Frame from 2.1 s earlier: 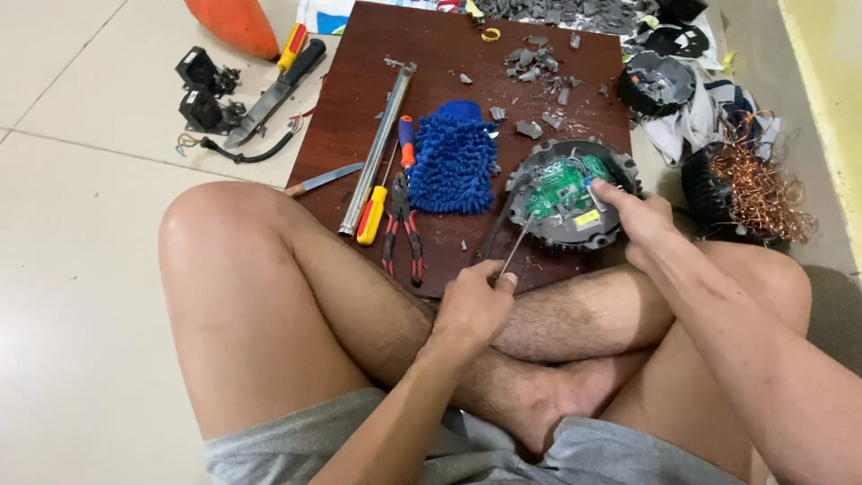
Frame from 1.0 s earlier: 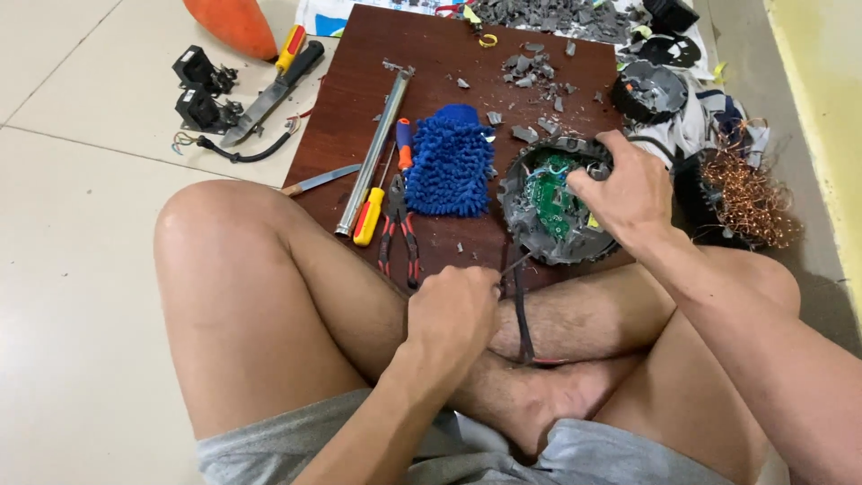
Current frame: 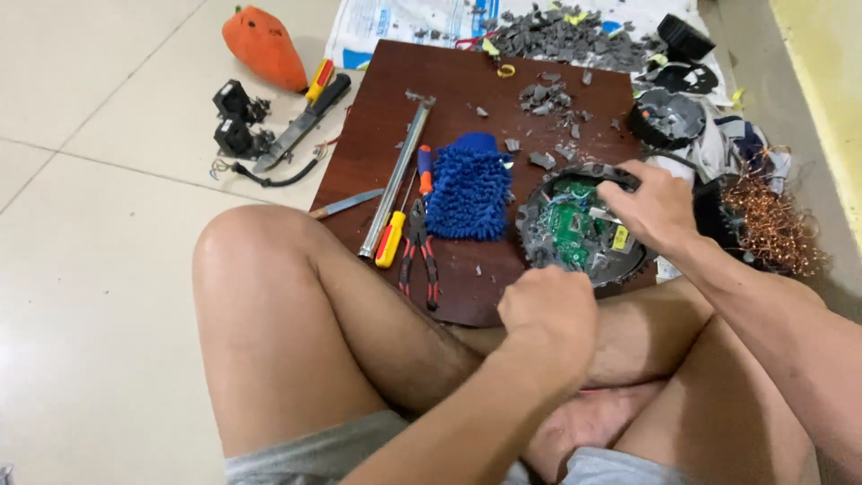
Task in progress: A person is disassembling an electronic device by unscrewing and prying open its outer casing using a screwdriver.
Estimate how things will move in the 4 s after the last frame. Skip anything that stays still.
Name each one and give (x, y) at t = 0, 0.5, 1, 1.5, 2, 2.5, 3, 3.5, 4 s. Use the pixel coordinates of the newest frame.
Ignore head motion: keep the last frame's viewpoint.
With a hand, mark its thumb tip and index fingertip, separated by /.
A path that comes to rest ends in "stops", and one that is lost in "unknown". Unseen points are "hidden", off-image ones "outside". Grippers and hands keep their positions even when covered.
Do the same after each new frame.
round black motor housing with green circuit board: (585, 225) (596, 221) (571, 212) (563, 222) (566, 213) (561, 216) (561, 216) (563, 221) (580, 219)
screwdriver with dark blue handle: (527, 297) (543, 296) (520, 289) (506, 295) (498, 286) (494, 289) (493, 291) (510, 292) (526, 294)
left hand: (560, 314)/(561, 315) (531, 327)/(530, 320) (511, 311)/(513, 297) (502, 311)/(511, 294) (487, 300)/(500, 298) (487, 296)/(497, 295) (480, 299)/(493, 296) (511, 306)/(515, 309) (512, 331)/(518, 300)
right hand: (601, 188)/(607, 176) (625, 186)/(638, 170) (593, 173)/(631, 165) (580, 200)/(609, 222) (573, 191)/(610, 180) (565, 199)/(603, 180) (566, 199)/(606, 180) (575, 192)/(614, 193) (596, 189)/(634, 187)

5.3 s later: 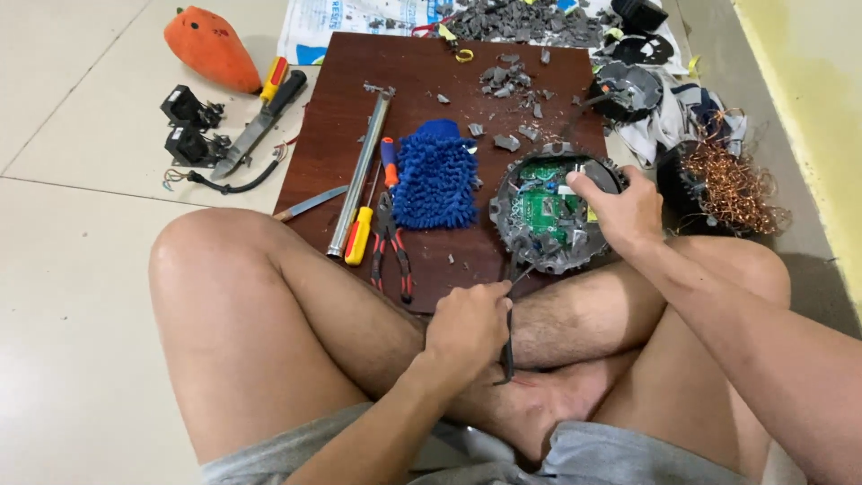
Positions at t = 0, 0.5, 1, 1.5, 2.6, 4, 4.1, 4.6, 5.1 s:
round black motor housing with green circuit board: (555, 210) (556, 209) (558, 207) (550, 213) (555, 212) (566, 199) stops
screwdriver with dark blue handle: (509, 286) (500, 286) (494, 293) (487, 295) (446, 244) stops
screwdriver with yellow and red handle: (360, 230) (360, 230) (360, 230) (360, 230) (365, 215) (498, 261) stops
broken gray fragment: hidden hidden (546, 227) (570, 213) (576, 86) stops
left hand: (503, 303)/(509, 288) (498, 300)/(504, 282) (497, 305)/(505, 286) (496, 306)/(501, 288) (394, 222)/(381, 212) (505, 270)/(492, 262) stops
right hand: (569, 177)/(610, 181) (566, 188)/(606, 191) (539, 243)/(540, 210) (566, 221)/(574, 213) (543, 196)/(590, 204) (573, 187)/(627, 172) stops

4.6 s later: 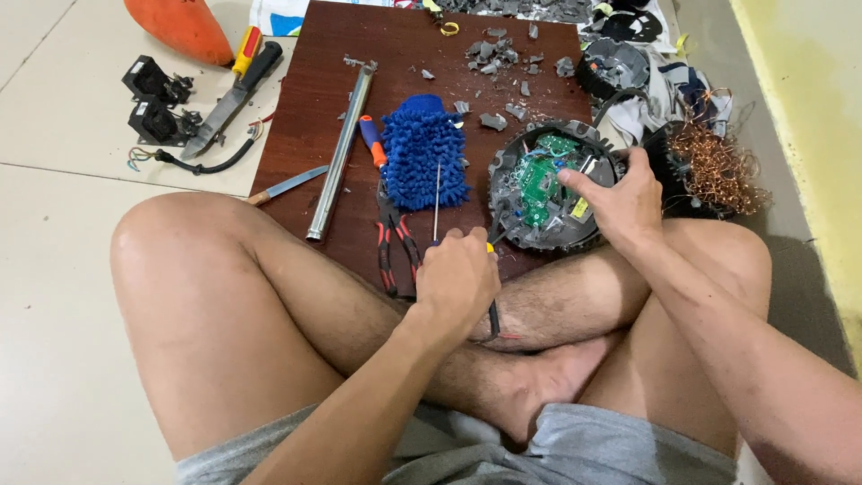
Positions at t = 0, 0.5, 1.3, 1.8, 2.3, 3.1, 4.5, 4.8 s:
screwdriver with yellow and red handle: (482, 252) (482, 249) hidden hidden (472, 249) hidden hidden (460, 262)
left hand: (489, 258)/(476, 253) (487, 259)/(481, 248) (488, 256)/(472, 254) (481, 268)/(483, 245) (479, 264)/(467, 247) (467, 267)/(469, 250) (464, 263)/(468, 255) (469, 244)/(471, 256)
right hand: (558, 173)/(617, 160) (556, 173)/(613, 160) (553, 176)/(606, 161) (552, 178)/(604, 164) (552, 180)/(604, 169) (549, 179)/(602, 166) (539, 187)/(592, 168) (543, 181)/(595, 163)

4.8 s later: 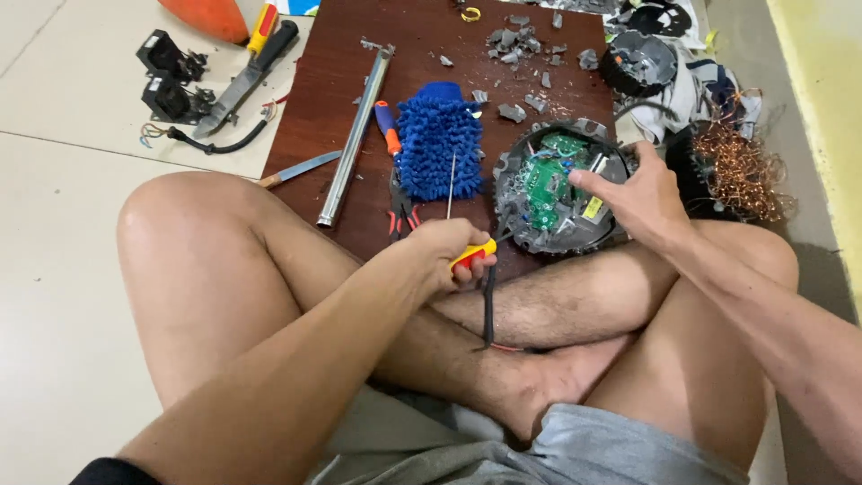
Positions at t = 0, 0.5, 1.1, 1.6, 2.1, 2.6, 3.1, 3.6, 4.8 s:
left hand: (484, 235)/(485, 248) (465, 257)/(477, 240) (479, 263)/(473, 241) (478, 244)/(487, 259) (482, 255)/(471, 252) (464, 259)/(478, 235) (485, 230)/(473, 246) (492, 260)/(481, 263) (480, 258)/(479, 259)

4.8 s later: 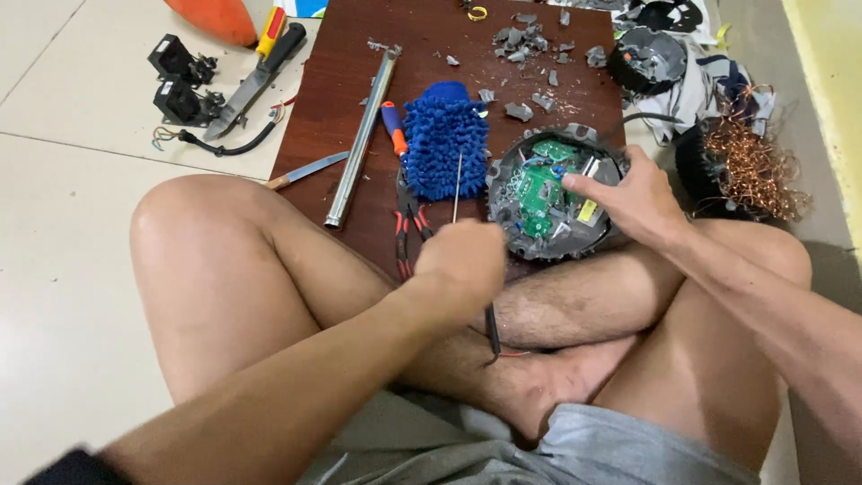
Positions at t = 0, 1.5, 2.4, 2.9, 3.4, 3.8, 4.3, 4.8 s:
round black motor housing with green circuit board: (554, 193) (553, 193) (556, 191) (564, 188) (563, 187) (561, 192) (570, 190) (573, 195)
screwdriver with dark blue handle: (454, 216) (454, 216) (454, 216) (454, 216) (445, 214) (500, 249) (496, 245) (493, 241)
screwdriver with yellow and red handle: hidden hidden (394, 196) (377, 219) stops
left hand: (483, 259)/(482, 260) (479, 267)/(475, 260) (403, 212)/(391, 185) (436, 242)/(418, 235) (445, 219)/(430, 223) (493, 276)/(499, 274) (526, 228)/(524, 234) (480, 239)/(482, 253)
right hand: (558, 180)/(606, 162) (558, 183)/(610, 168) (566, 179)/(622, 170) (576, 171)/(628, 173) (573, 172)/(627, 176) (574, 176)/(629, 174) (571, 177)/(615, 160) (574, 178)/(628, 157)

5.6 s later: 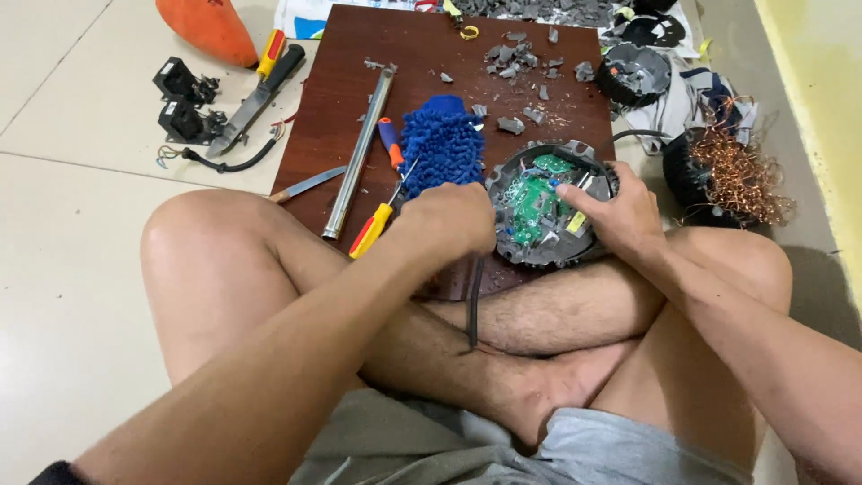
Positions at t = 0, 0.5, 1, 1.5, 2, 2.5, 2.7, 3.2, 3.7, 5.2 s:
round black motor housing with green circuit board: (551, 203) (552, 203) (552, 198) (546, 202) (549, 196) (553, 197) (555, 196) (559, 189) (554, 186) (546, 195)
screwdriver with dark blue handle: (476, 243) (471, 242) (479, 247) (479, 247) (478, 247) (480, 242) (486, 249) (421, 212) (433, 195) (433, 195)
screwdriver with yellow and red handle: (373, 226) (373, 226) (373, 226) (373, 226) (373, 226) (373, 226) (373, 226) (373, 226) (447, 223) (464, 258)
left hand: (476, 227)/(468, 227) (462, 247)/(457, 256) (463, 248)/(457, 255) (472, 274)/(477, 274) (468, 252)/(475, 258) (470, 249)/(474, 250) (473, 255)/(484, 257) (416, 212)/(386, 217) (455, 235)/(440, 227) (470, 256)/(447, 268)
right hand: (557, 188)/(598, 173) (556, 188)/(596, 168) (560, 187)/(604, 171) (560, 184)/(600, 171) (559, 183)/(604, 164) (562, 184)/(608, 170) (560, 181)/(609, 165) (567, 175)/(620, 158) (562, 178)/(613, 155) (551, 188)/(597, 158)

